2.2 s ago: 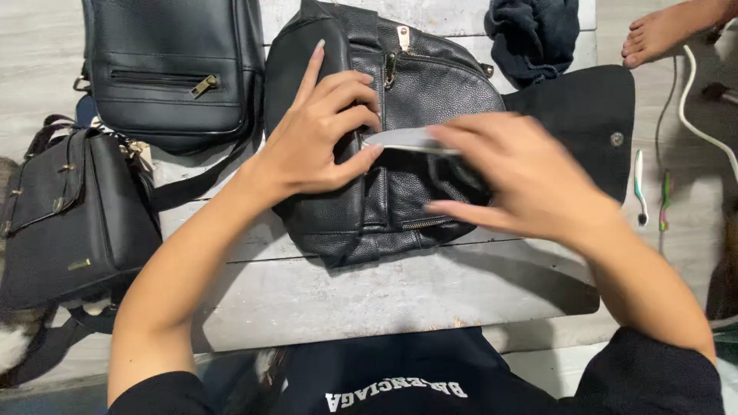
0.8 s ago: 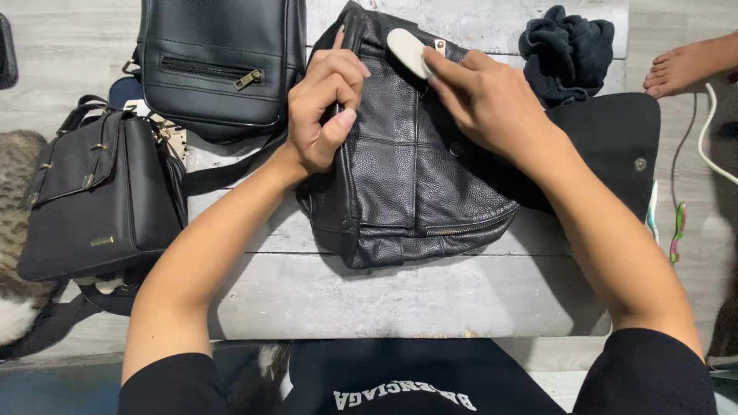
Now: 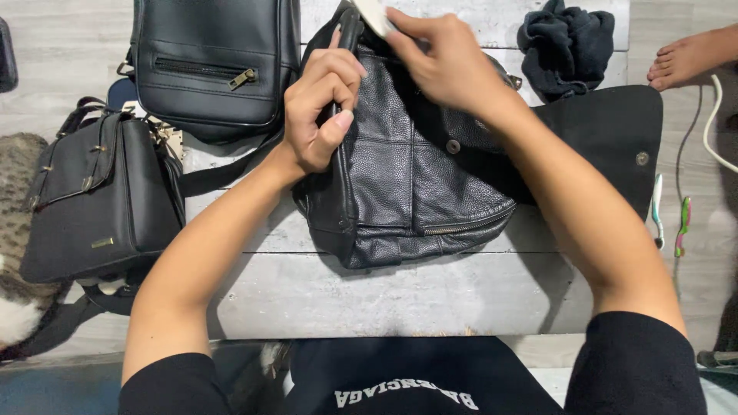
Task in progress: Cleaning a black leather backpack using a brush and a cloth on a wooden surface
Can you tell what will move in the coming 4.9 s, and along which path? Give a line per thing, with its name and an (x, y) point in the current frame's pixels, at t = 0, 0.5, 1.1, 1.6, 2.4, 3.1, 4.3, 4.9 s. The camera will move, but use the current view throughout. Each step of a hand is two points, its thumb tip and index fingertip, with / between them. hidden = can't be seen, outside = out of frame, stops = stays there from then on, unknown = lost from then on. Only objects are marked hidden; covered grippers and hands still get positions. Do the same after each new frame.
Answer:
white and grey cleaning brush: (395, 35) (404, 32) (417, 36) (420, 35) (409, 47) (418, 54) (387, 41) (393, 60)
right hand: (390, 35)/(384, 15) (399, 36)/(398, 20) (415, 41)/(419, 33) (419, 40)/(417, 22) (406, 57)/(398, 29) (418, 64)/(410, 33) (388, 52)/(379, 17) (392, 71)/(385, 38)

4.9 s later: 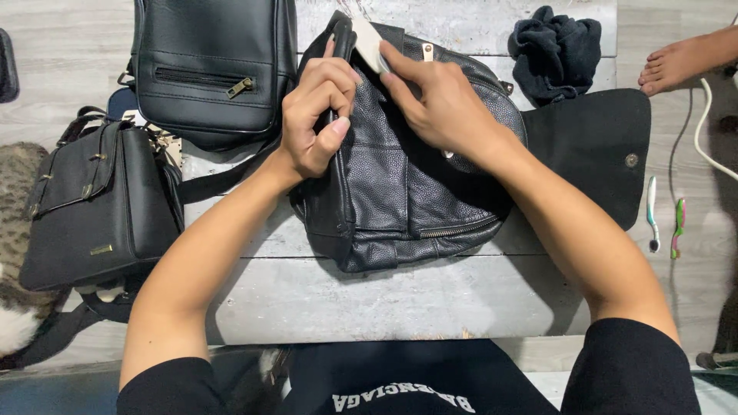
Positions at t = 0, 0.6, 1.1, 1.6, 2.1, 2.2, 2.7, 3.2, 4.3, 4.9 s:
white and grey cleaning brush: (387, 69) (403, 120) (414, 97) (425, 78) (434, 57) (434, 57) (460, 67) (457, 73) (498, 87) (481, 75)
right hand: (387, 79)/(380, 48) (410, 142)/(388, 111) (419, 114)/(407, 75) (428, 90)/(420, 55) (434, 66)/(429, 35) (434, 67)/(429, 36) (456, 77)/(455, 46) (459, 85)/(452, 56) (501, 101)/(495, 75) (484, 86)/(476, 60)

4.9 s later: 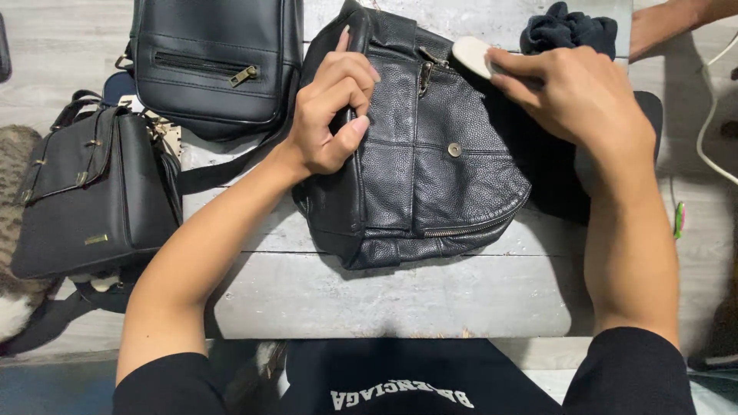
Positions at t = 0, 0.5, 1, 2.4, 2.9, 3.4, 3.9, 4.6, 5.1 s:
white and grey cleaning brush: (498, 70) (500, 71) (480, 61) (442, 298) stops
dark crumpled cloth: (570, 35) (570, 35) (570, 35) (570, 35) (559, 43) (491, 62) (467, 60) (488, 70) (433, 44)
right hand: (499, 83)/(491, 55) (502, 85)/(491, 57) (480, 71)/(470, 43) (526, 202)/(535, 172) (568, 51)/(581, 7) (507, 80)/(491, 46) (482, 89)/(459, 53) (498, 95)/(485, 67) (444, 63)/(436, 36)

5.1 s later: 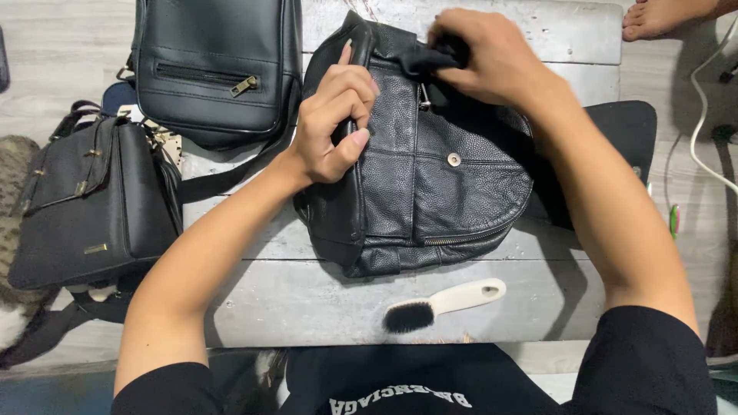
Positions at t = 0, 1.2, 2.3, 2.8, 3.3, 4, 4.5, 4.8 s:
dark crumpled cloth: (432, 55) (384, 25) (379, 106) (382, 189) (391, 53) (455, 82) (538, 63) (547, 66)
left hand: (363, 130)/(355, 135) (347, 125)/(344, 128) (342, 127)/(344, 128) (346, 129)/(348, 129) (344, 128)/(346, 129) (339, 127)/(341, 128) (348, 125)/(348, 128) (350, 126)/(349, 127)
right hand: (442, 73)/(435, 47) (388, 43)/(369, 16) (376, 125)/(362, 78) (379, 210)/(371, 177) (398, 64)/(406, 35) (464, 96)/(466, 63) (523, 54)/(564, 34) (466, 262)/(467, 220)

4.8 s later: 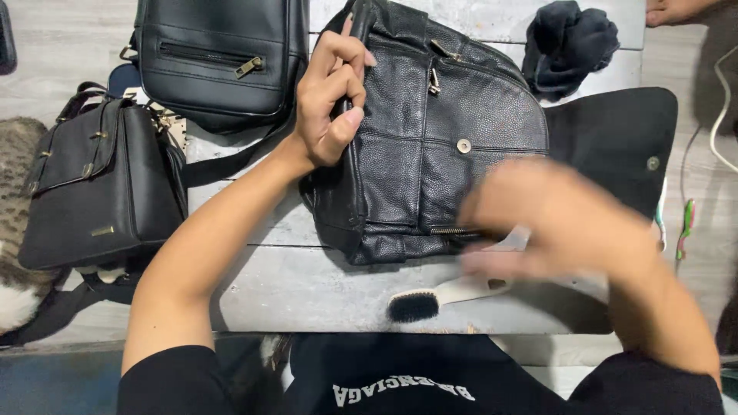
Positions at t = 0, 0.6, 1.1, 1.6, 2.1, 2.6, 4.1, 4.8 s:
black pebbled leather backpack: (422, 135) (425, 135) (426, 136) (422, 122) (425, 118) (433, 118) (435, 117) (441, 115)
white and grey cleaning brush: (447, 294) (450, 297) (509, 248) (483, 173) (482, 163) (412, 199) (459, 248) (520, 238)
left hand: (356, 110)/(355, 112) (376, 112)/(372, 116) (419, 160)/(395, 152) (380, 124)/(362, 109) (356, 173)/(355, 150) (339, 165)/(353, 162) (353, 164)/(358, 162) (353, 162)/(358, 162)
right hand: (473, 254)/(476, 211) (446, 294)/(454, 285) (496, 261)/(507, 259) (477, 193)/(485, 207) (479, 182)/(493, 196) (415, 213)/(421, 220) (465, 261)/(481, 253) (510, 252)/(528, 245)

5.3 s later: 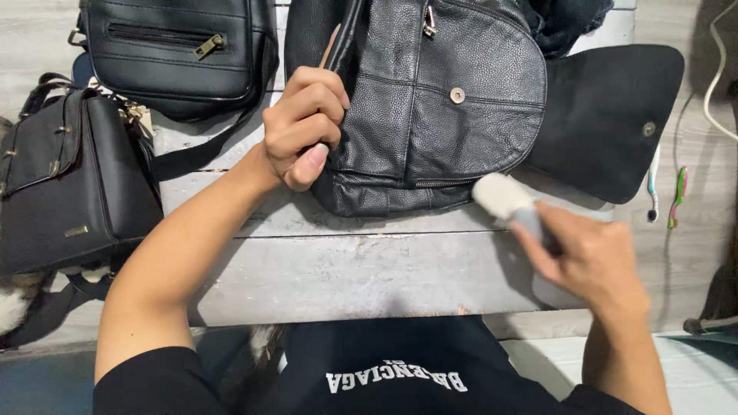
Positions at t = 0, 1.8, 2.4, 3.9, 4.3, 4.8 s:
white and grey cleaning brush: (522, 214) (432, 247) (432, 247) (432, 247) (432, 247) (435, 240)
dark crumpled cloth: (567, 18) (486, 87) (374, 198) (560, 0) outside outside
left hand: (319, 148)/(329, 147) (316, 144)/(331, 143) (314, 138)/(331, 146) (373, 151)/(376, 146) (393, 99)/(399, 69) (414, 88)/(413, 10)
right hand: (513, 231)/(525, 215) (429, 115)/(424, 101) (375, 215)/(376, 190) outside (474, 223)/(482, 183) (455, 251)/(454, 222)

